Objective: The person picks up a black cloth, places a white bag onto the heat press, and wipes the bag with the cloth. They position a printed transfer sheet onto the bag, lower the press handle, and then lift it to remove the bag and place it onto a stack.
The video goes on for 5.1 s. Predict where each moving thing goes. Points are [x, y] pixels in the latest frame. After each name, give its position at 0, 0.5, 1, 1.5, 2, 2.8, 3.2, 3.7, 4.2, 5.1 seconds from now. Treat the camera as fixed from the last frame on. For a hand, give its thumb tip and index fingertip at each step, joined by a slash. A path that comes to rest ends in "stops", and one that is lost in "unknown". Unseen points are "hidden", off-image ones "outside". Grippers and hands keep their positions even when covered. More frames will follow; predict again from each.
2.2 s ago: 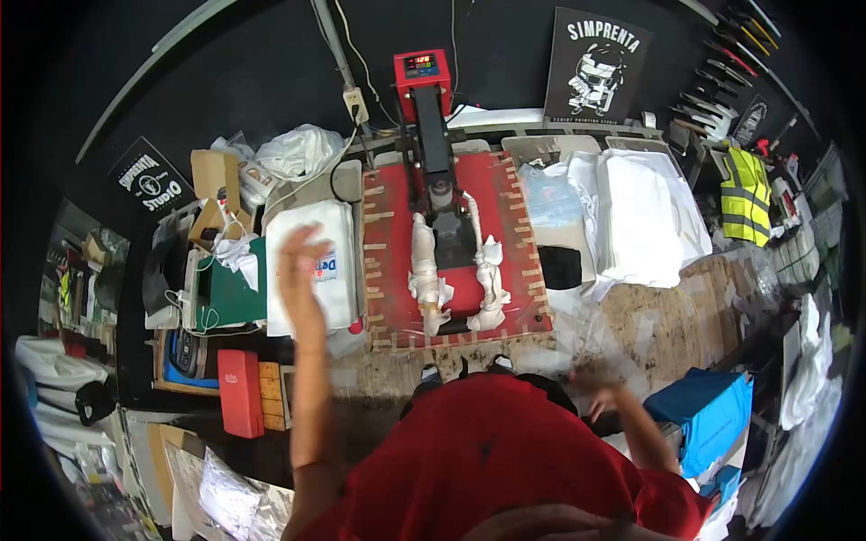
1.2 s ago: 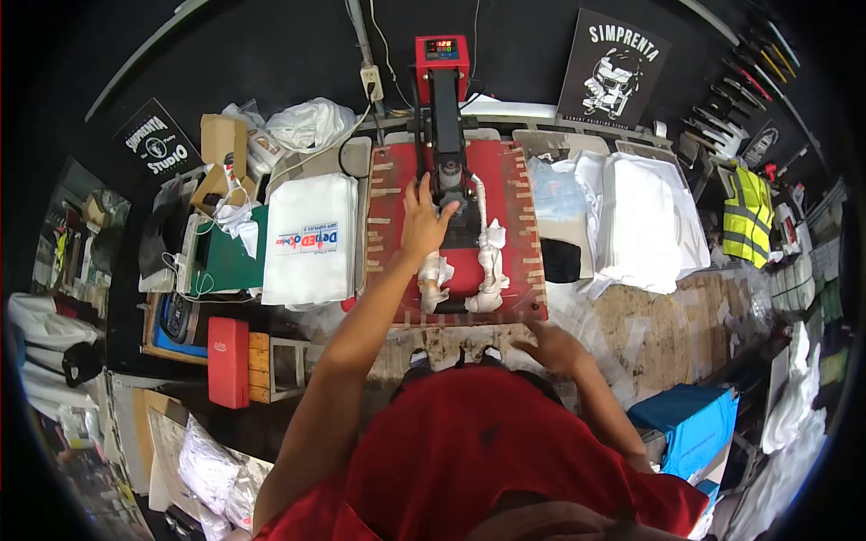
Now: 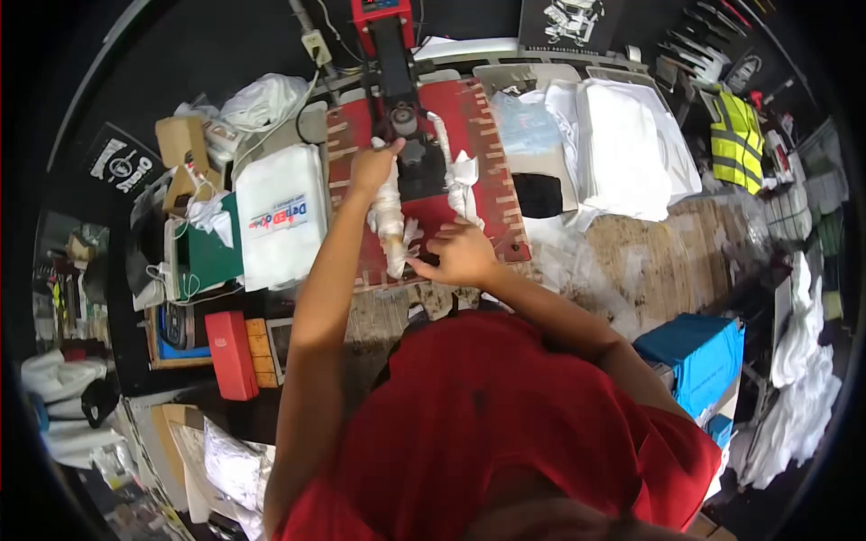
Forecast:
red heat press lid with wrapped handle: [425, 183] [387, 133] stops
black cloth: [537, 195] [541, 185] [547, 205] [546, 269] [573, 282] [481, 248] [426, 177] hidden hidden hidden
left hand: [397, 140]/[379, 157] [267, 289]/[281, 299] [395, 312]/[400, 315] [521, 293]/[534, 276] [543, 281]/[542, 254] [485, 273]/[474, 232] [429, 288]/[415, 256] [422, 284]/[412, 256] stops
right hand: [418, 254]/[435, 244] [531, 221]/[525, 177] [555, 210]/[549, 203] [555, 281]/[554, 283] [585, 278]/[602, 253] [485, 240]/[481, 228] [419, 178]/[422, 158] [368, 174]/[367, 164] [438, 174]/[439, 168] [409, 178]/[413, 162]

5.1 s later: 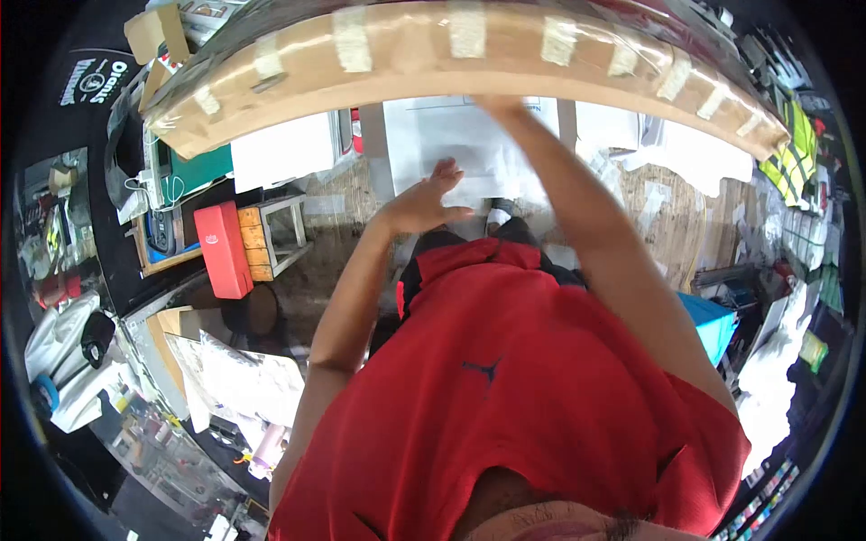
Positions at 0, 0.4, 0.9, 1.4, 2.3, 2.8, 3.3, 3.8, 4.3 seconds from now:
black cloth: hidden hidden [475, 81] [408, 87] [413, 87] [448, 73] [428, 87] [505, 64] [601, 273]
left hand: [468, 212]/[456, 168] [473, 214]/[456, 169] [469, 214]/[456, 169] [469, 216]/[456, 170] [395, 129]/[391, 111] [400, 131]/[394, 113] [408, 135]/[406, 110] [414, 137]/[403, 113] [419, 137]/[411, 116]
right hand: [456, 70]/[464, 51] [455, 73]/[463, 59] [467, 88]/[467, 74] [408, 104]/[398, 90] [417, 102]/[405, 90] [444, 90]/[437, 78] [414, 124]/[423, 85] [500, 68]/[509, 55] [601, 261]/[597, 262]

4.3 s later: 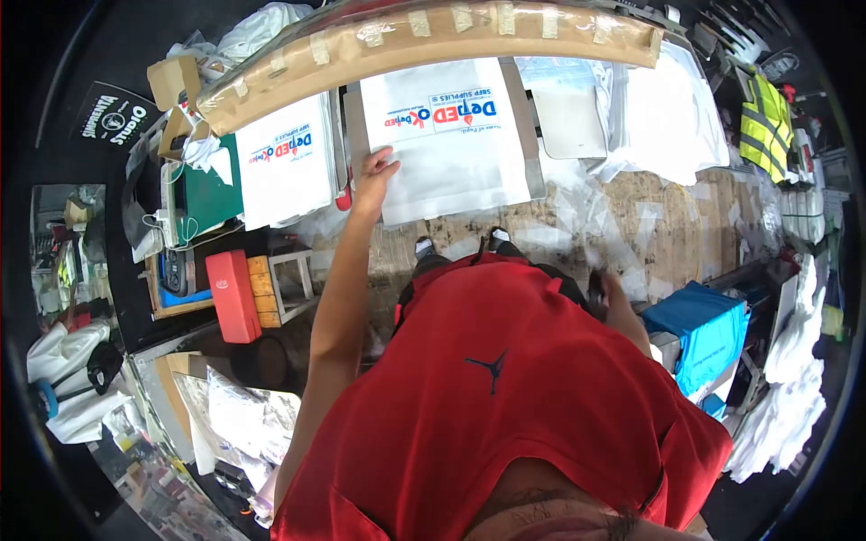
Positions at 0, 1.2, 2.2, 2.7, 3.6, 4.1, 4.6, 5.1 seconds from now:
black cloth: [597, 287] [567, 119] stops
white bag with printed logo: [444, 135] [422, 137] [261, 159] [272, 152] [292, 151] stops
plain white tote bag: [673, 115] [673, 115] [673, 115] [673, 115] [673, 115] [681, 122] [686, 120] [624, 214]
left hand: [398, 162]/[392, 147] [378, 202]/[374, 201] [266, 219]/[268, 226] [284, 211]/[288, 224] [397, 280]/[400, 284] [403, 263]/[402, 269] [473, 239]/[469, 242] [584, 179]/[586, 177]
right hand: [593, 272]/[590, 275] [497, 163]/[507, 165] [316, 180]/[323, 173] [331, 195]/[335, 190] [642, 144]/[645, 142] [641, 144]/[645, 147] [678, 135]/[681, 136] [565, 249]/[564, 230]

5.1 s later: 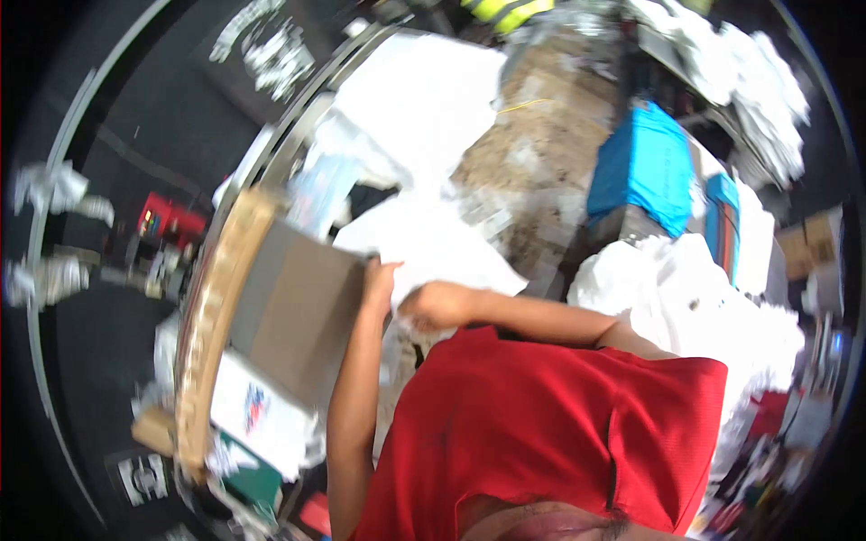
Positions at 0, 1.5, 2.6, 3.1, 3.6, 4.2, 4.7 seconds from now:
plain white tote bag: [430, 250] [304, 310] [310, 322] [309, 323] [310, 318] [316, 325] [328, 332]
left hand: [397, 255]/[401, 248] [303, 381]/[301, 379] [331, 398]/[328, 401] [331, 399]/[330, 402] [319, 367]/[311, 370] [328, 304]/[301, 288] [333, 298]/[299, 276]
right hand: [424, 323]/[410, 313] [338, 284]/[346, 274] [347, 287]/[351, 277] [348, 288]/[353, 279] [348, 287]/[352, 278] [341, 282]/[348, 275] [322, 271]/[331, 266]

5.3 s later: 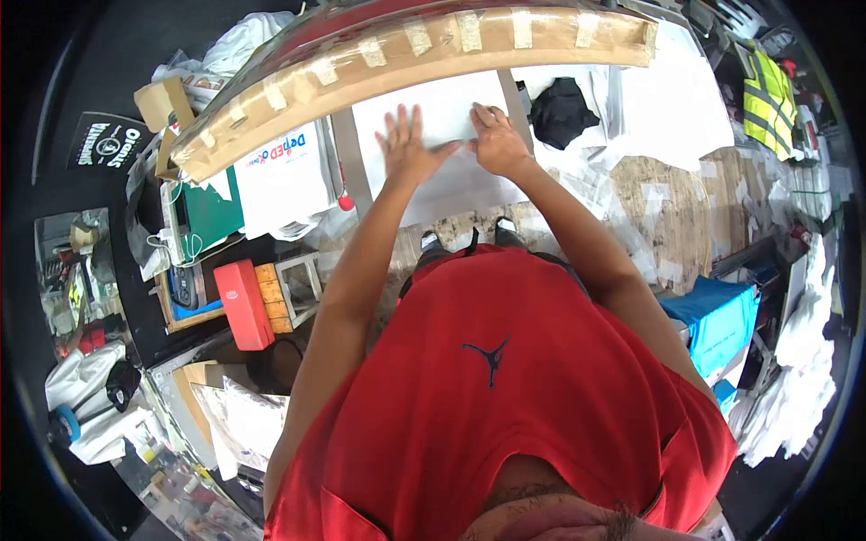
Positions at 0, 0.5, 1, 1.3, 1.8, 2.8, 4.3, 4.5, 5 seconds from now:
red heat press lid with wrapped handle: [399, 38] [399, 38] [407, 44] [479, 107] [450, 98] [448, 88] [441, 117] stops
plain white tote bag: [436, 142] [461, 187] stops
translucent printed transfer sheet: [545, 52] [545, 52] [545, 52] [545, 52] [545, 52] [546, 45] [567, 59] [578, 117] [563, 246]
left hand: [453, 141]/[416, 102] [296, 391]/[326, 241] unknown
right hand: [471, 138]/[477, 108] [463, 173]/[457, 113] [478, 206]/[478, 175] [595, 190]/[596, 193] [541, 77]/[538, 70] [533, 40]/[544, 34] [662, 122]/[654, 78] [686, 169]/[685, 125] [695, 230]/[691, 182]

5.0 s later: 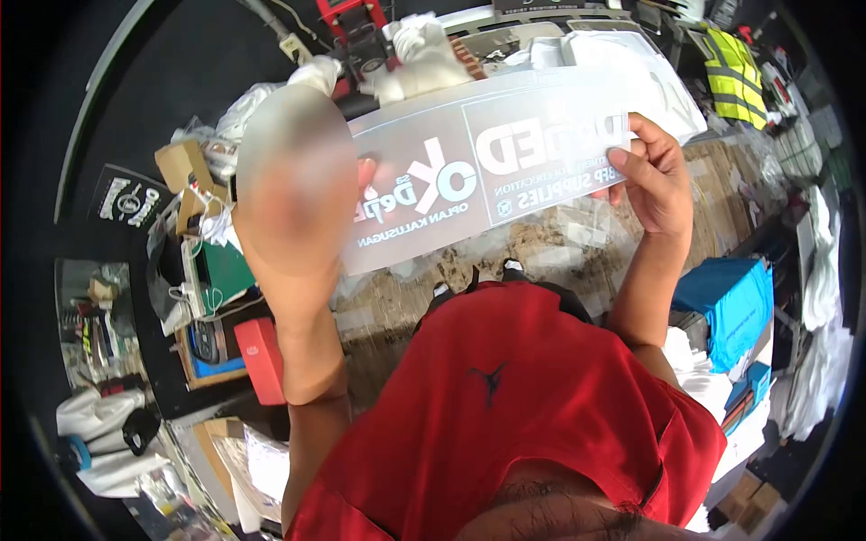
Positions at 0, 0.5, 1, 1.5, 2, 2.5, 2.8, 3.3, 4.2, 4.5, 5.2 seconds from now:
translucent printed transfer sheet: [474, 165] [479, 190] [487, 221] [478, 238] [430, 235] [424, 218] [435, 213] [419, 164] [412, 159] stops
left hand: [366, 163]/[343, 126] [366, 219]/[366, 177] [368, 262]/[360, 247] [407, 267]/[405, 262] [360, 240]/[367, 228] [319, 235]/[324, 211] [358, 235]/[360, 232] [366, 187]/[364, 182] [372, 186]/[369, 189] [419, 184]/[402, 166] [444, 190]/[418, 166]
right hand: [613, 152]/[598, 119] [617, 155]/[602, 127] [611, 189]/[597, 166] [549, 218]/[551, 213] [499, 218]/[489, 199] [502, 196]/[502, 193] [503, 189]/[508, 185] [466, 134]/[464, 128] [453, 139]/[462, 132] [456, 140]/[463, 133] [452, 183]/[459, 152]

